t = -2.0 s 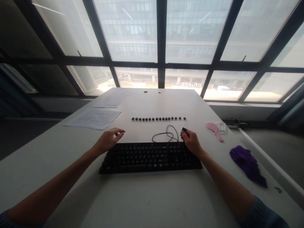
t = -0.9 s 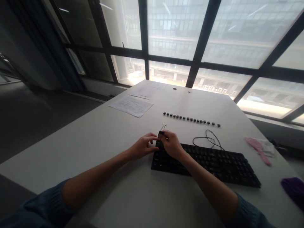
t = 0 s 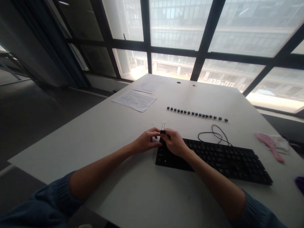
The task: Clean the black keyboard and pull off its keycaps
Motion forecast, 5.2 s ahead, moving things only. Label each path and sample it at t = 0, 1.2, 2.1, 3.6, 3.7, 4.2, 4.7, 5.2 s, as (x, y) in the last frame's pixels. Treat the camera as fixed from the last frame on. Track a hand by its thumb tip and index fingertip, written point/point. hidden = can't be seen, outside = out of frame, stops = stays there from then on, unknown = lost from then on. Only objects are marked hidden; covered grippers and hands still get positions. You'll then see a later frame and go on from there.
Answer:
black keycap puller with wire ends: (163, 132) (164, 133) (169, 129) (173, 125) (173, 125) (172, 125) (172, 125) (177, 124)
black keycap: hidden hidden (163, 136) (163, 110) (164, 110) (166, 109) stops
left hand: (163, 145)/(164, 138) (163, 141)/(163, 142) (165, 138)/(166, 135) (163, 111)/(165, 109) (164, 111)/(166, 108) (166, 111)/(166, 106) (166, 110)/(165, 106) (156, 129)/(159, 126)
right hand: (161, 134)/(162, 139) (162, 134)/(164, 141) (167, 130)/(167, 137) (170, 126)/(168, 132) (170, 126)/(168, 132) (169, 126)/(168, 132) (170, 126)/(168, 132) (174, 123)/(172, 130)

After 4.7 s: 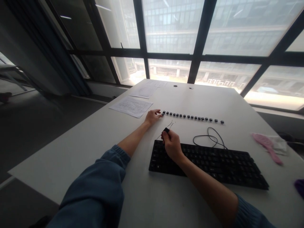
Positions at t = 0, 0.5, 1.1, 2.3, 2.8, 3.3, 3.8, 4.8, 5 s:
black keycap puller with wire ends: (166, 130) (170, 130) (164, 135) (161, 140) (161, 138) (160, 140) (160, 140) (162, 137) (165, 135)
left hand: (162, 115)/(161, 110) (151, 135)/(154, 132) (154, 142)/(159, 139) (154, 143)/(159, 140) (160, 145)/(160, 145) (155, 144)/(159, 146) (159, 147)/(160, 148) (159, 144)/(161, 143) (160, 144)/(162, 141)
right hand: (163, 131)/(162, 138) (167, 129)/(165, 136) (161, 138)/(164, 144) (159, 142)/(160, 147) (160, 140)/(159, 145) (159, 142)/(160, 148) (159, 141)/(158, 147) (161, 138)/(164, 145) (163, 137)/(163, 143)

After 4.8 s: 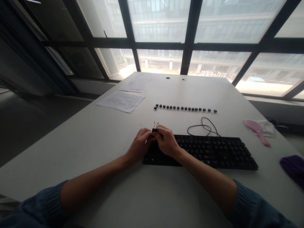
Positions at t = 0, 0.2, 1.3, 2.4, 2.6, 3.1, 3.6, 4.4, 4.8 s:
black keycap puller with wire ends: (155, 130) (157, 128) (159, 126) (159, 126) (159, 126) (163, 124) (162, 124) (167, 121) (161, 127)
black keycap: hidden hidden (151, 136) (157, 109) stops
left hand: (153, 138)/(155, 137) (154, 138)/(155, 135) (153, 138)/(155, 135) (159, 109)/(160, 108) (159, 109)/(160, 108) (158, 109)/(160, 107) (158, 109)/(160, 107) (157, 116)/(161, 115) (152, 132)/(156, 130)
right hand: (153, 132)/(157, 139) (155, 130)/(157, 137) (156, 128)/(158, 135) (156, 129)/(157, 135) (156, 129)/(157, 135) (159, 125)/(158, 132) (159, 125)/(158, 132) (164, 122)/(163, 129) (159, 129)/(160, 135)

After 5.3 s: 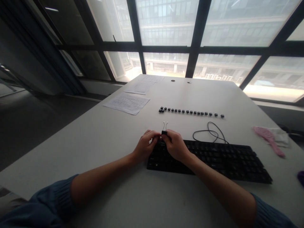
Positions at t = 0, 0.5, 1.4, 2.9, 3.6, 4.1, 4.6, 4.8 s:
black keycap puller with wire ends: (164, 133) (160, 139) (163, 137) (168, 131) (171, 128) stops
black keycap: hidden hidden hidden (163, 140) (158, 127) (167, 110) stops
left hand: (158, 137)/(162, 137) (157, 138)/(161, 139) (164, 145)/(163, 144) (162, 142)/(163, 134) (156, 127)/(157, 125) (166, 112)/(167, 110) stops
right hand: (162, 135)/(165, 142) (160, 141)/(158, 144) (161, 139)/(163, 146) (167, 133)/(167, 140) (168, 129)/(166, 135) stops

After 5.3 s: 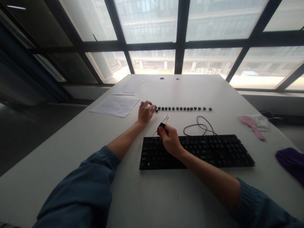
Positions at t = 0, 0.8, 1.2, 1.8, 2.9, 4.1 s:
black keycap puller with wire ends: (162, 125) (159, 132) (157, 135) (158, 137) (161, 131) (163, 127)
black keycap: hidden hidden hidden hidden (156, 140) (153, 117)
left hand: (155, 109)/(156, 106) (154, 138)/(159, 137) (154, 138)/(156, 141) (157, 145)/(159, 141) (159, 141)/(156, 134) (154, 117)/(155, 114)
right hand: (159, 127)/(158, 133) (158, 134)/(159, 140) (156, 138)/(158, 143) (157, 139)/(159, 145) (159, 132)/(161, 139) (160, 129)/(160, 136)

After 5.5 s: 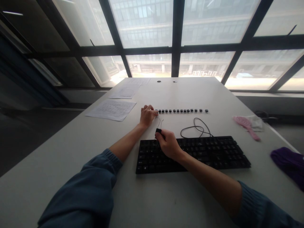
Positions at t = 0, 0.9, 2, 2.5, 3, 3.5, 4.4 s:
black keycap puller with wire ends: (159, 131) (161, 134) (159, 138) (160, 136) (162, 132) (165, 129) (165, 130)
black keycap: hidden hidden hidden hidden (159, 142) (153, 128) (159, 114)
left hand: (157, 114)/(159, 112) (154, 144)/(159, 142) (159, 146)/(162, 146) (160, 144)/(160, 144) (160, 145)/(159, 139) (155, 130)/(154, 128) (161, 114)/(161, 113)
right hand: (157, 134)/(157, 141) (159, 136)/(163, 143) (158, 140)/(160, 146) (159, 139)/(162, 145) (161, 134)/(163, 141) (163, 131)/(162, 137) (162, 132)/(162, 138)

